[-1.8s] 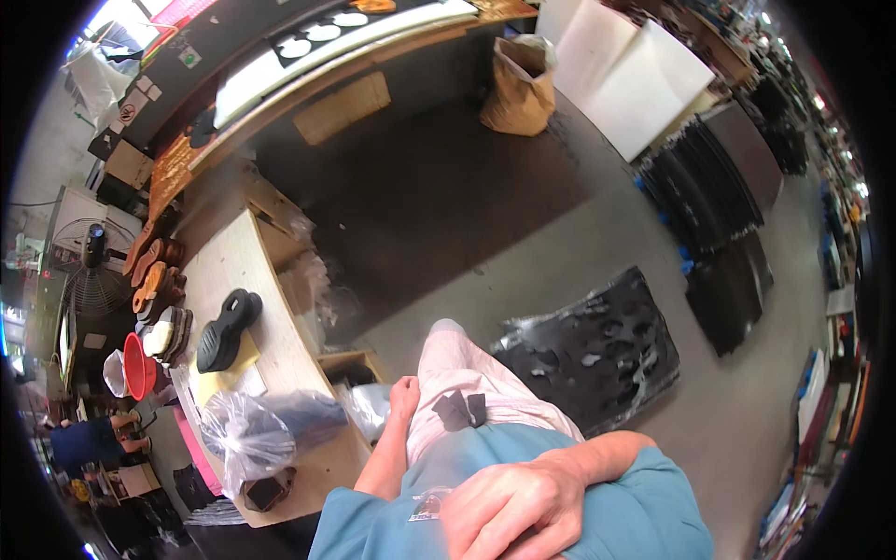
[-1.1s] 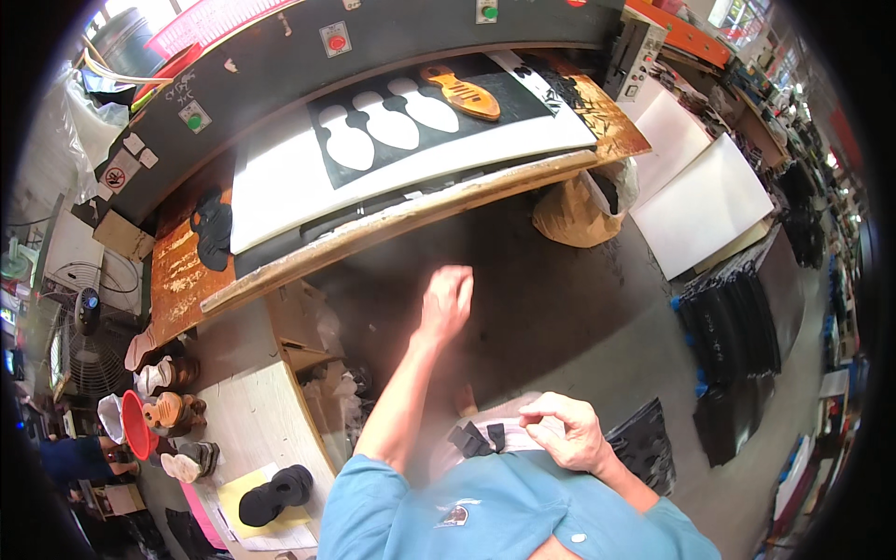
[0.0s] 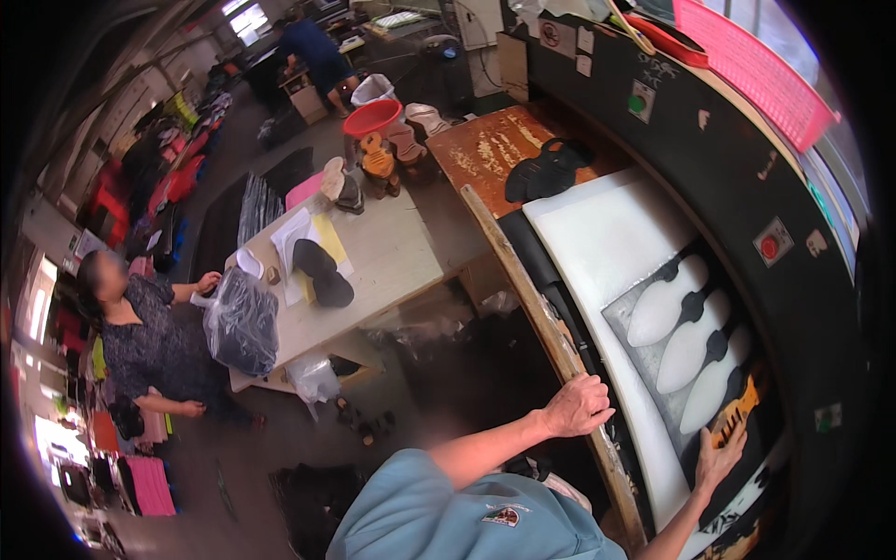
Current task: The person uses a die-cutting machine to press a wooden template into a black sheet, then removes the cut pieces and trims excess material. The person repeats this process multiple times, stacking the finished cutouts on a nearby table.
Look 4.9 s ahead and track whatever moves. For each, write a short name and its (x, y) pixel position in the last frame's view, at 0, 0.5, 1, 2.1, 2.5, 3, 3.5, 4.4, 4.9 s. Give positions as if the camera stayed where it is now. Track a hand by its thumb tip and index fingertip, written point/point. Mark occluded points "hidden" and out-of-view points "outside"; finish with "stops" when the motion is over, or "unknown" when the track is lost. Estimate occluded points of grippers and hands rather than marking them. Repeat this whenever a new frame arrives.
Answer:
orange wooden sole-shaped cutting die: (734, 412) (745, 408) (741, 411) (739, 403) (734, 402) (760, 435) (748, 434) (730, 451) (731, 450)
black slotted sole cutout: hidden hidden hidden hidden hidden (793, 421) (789, 417) (770, 409) (757, 343)
worn brown sliding press table with wooden rail: (623, 322) (628, 306) (637, 289) (622, 348) (608, 370) stops
left hand: (611, 412)/(593, 413) (625, 415)/(612, 412) (631, 412)/(618, 408) (630, 465)/(618, 462) (682, 447)/(672, 444) (711, 407)/(725, 394) (757, 417)/(743, 427) (731, 391)/(726, 394) (700, 307)/(703, 298)
right hand: (707, 433)/(742, 420) (727, 429)/(754, 417) (718, 423)/(749, 395) (705, 429)/(737, 419) (697, 436)/(735, 414) (762, 459)/(766, 432) (752, 458)/(759, 434) (700, 479)/(736, 461) (705, 473)/(740, 461)

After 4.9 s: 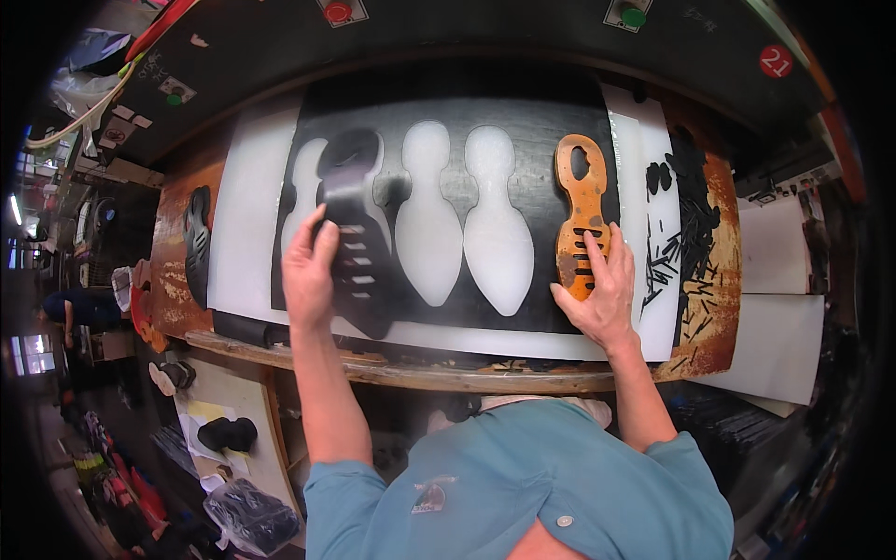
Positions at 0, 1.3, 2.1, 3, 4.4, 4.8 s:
orange wooden sole-shaped cutting die: (581, 214) (605, 228) (613, 209) (745, 230) (644, 236) (649, 236)
black slotted sole cutout: (356, 231) (383, 340) (172, 254) (209, 239) stops
left hand: (329, 223)/(333, 201) (427, 330)/(430, 301) (200, 237)/(187, 234) (496, 281)/(498, 246) (502, 282)/(507, 250) (533, 290)/(533, 252)
right hand: (560, 285)/(589, 234) (677, 219)/(697, 207) (595, 271)/(624, 226) (784, 326)/(753, 232) (639, 279)/(678, 243) (627, 286)/(659, 241)

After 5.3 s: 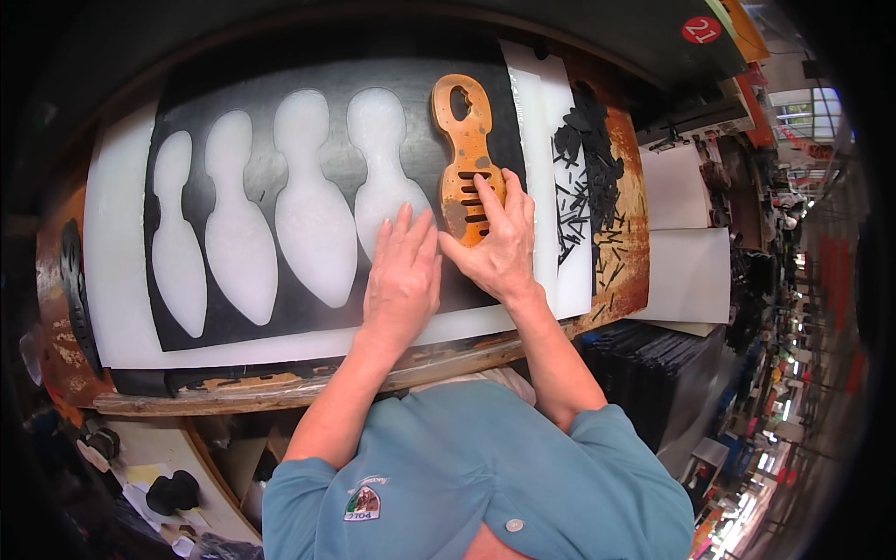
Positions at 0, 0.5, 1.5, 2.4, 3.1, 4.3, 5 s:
orange wooden sole-shaped cutting die: (466, 161) (469, 173) hidden (477, 215) (493, 322) (544, 349) (541, 346)
black slotted sole cutout: hidden hidden hidden hidden hidden (432, 408) (443, 423)
worn brown sliding press table with wooden rail: (333, 245) (333, 245) (340, 231) (340, 259) (245, 336) stops
left hand: (430, 259)/(430, 225) (422, 333)/(428, 315) (402, 293)/(387, 312) (413, 316)/(396, 328) (455, 355)/(444, 326) (408, 440)/(407, 421) (440, 401)/(436, 378)
right hand: (446, 232)/(476, 179) (461, 272)/(506, 212) (568, 234)/(567, 239) (525, 275)/(531, 269) (481, 373)/(500, 307) (557, 394)/(546, 326) (445, 357)/(450, 320)

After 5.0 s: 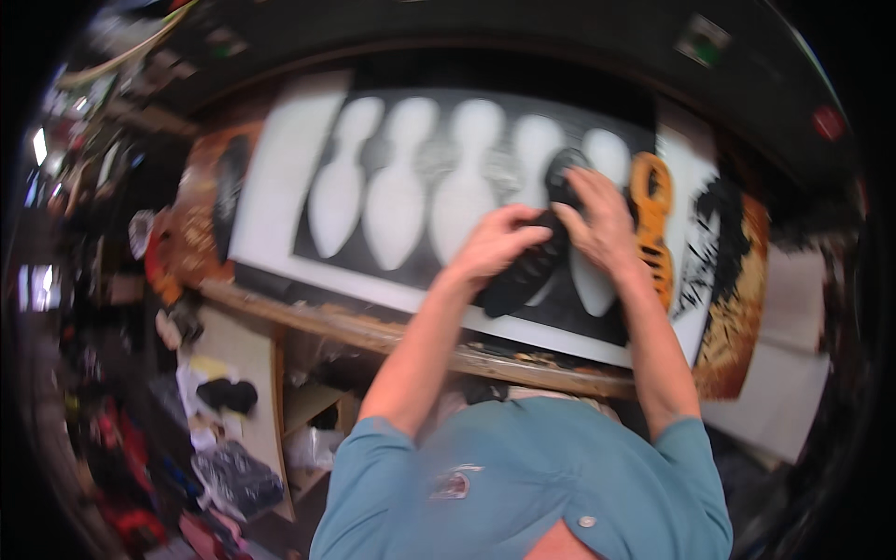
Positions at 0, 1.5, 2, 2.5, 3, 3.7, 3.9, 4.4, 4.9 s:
orange wooden sole-shaped cutting die: (651, 228) (683, 208) (668, 199) (665, 220) (660, 228) (652, 242) (672, 259) (572, 244) (551, 256)
large black sheet with sole-shaped holes: (483, 196) (483, 196) (483, 196) (483, 196) (483, 196) (475, 185) (472, 213) (476, 193) (480, 189)
black slotted sole cutout: (539, 241) (242, 189) (227, 200) stops
left hand: (544, 233)/(546, 224) (237, 195)/(236, 188) (506, 261)/(497, 232) (546, 300)/(542, 271) (537, 294)/(535, 268) (519, 300)/(497, 305) (507, 383)/(489, 385) (474, 382)/(461, 385) (346, 227)/(331, 200)
right hand: (562, 204)/(574, 171) (670, 234)/(693, 220) (681, 242)/(695, 224) (685, 248)/(689, 234) (682, 244)/(688, 237) (636, 288)/(665, 235) (664, 312)/(684, 253) (560, 312)/(587, 259) (538, 328)/(578, 269)

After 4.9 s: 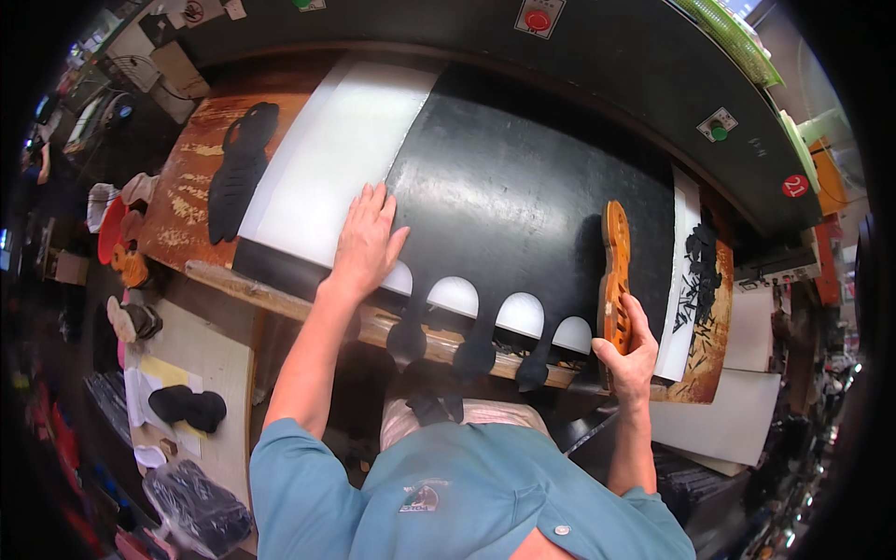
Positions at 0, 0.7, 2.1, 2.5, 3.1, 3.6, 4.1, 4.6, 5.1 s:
orange wooden sole-shaped cutting die: (615, 280) (432, 152) (432, 194) (432, 194) (432, 194) (419, 255) (453, 285) (481, 306) (495, 316)
large black sheet with sole-shaped holes: (521, 217) (531, 243) stops
black slotted sole cutout: hidden hidden hidden hidden hidden hidden (520, 299) (468, 288) (244, 227)
worn brown sliding press table with wooden rail: (448, 235) (448, 235) (461, 266) (467, 241) (444, 239) (392, 294) (394, 316) stops
left hand: (403, 229)/(393, 196) (394, 247)/(393, 209) (442, 269)/(423, 273) (447, 232)/(433, 242) (453, 251)/(439, 258) (390, 358)/(396, 351) (388, 345)/(385, 316) (404, 336)/(405, 352) (210, 288)/(202, 281)
right hand: (595, 342)/(621, 294) (411, 227)/(444, 181) (740, 249)/(725, 253) (635, 276)/(635, 284) (645, 288)/(643, 290) (413, 296)/(446, 234) (458, 331)/(477, 262) (503, 351)/(501, 278) (522, 353)/(516, 284)

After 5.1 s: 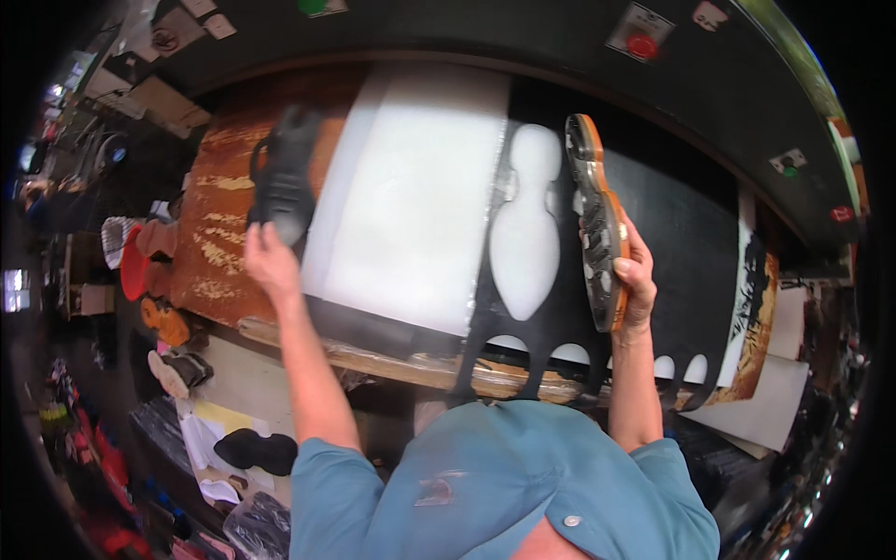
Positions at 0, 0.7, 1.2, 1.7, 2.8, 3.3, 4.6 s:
orange wooden sole-shaped cutting die: (596, 220) (595, 219) (593, 238) (585, 318) (585, 318) (547, 360) (568, 437)
black slotted sole cutout: (287, 179) (256, 201) stops
worn brown sliding press table with wooden rail: (469, 245) (469, 245) (521, 276) (534, 335) (532, 312) (486, 377) (486, 377)
left hand: (267, 224)/(256, 219) (439, 260)/(440, 235) (520, 360)/(517, 362) (510, 326)/(503, 331) (518, 308)/(507, 308) (505, 386)/(507, 373) (315, 377)/(317, 363)
right hand: (621, 260)/(601, 201) (566, 284)/(590, 233) (549, 262)/(584, 214) (792, 291)/(778, 293) (666, 325)/(671, 324) (535, 366)/(575, 319) (588, 451)/(598, 372)

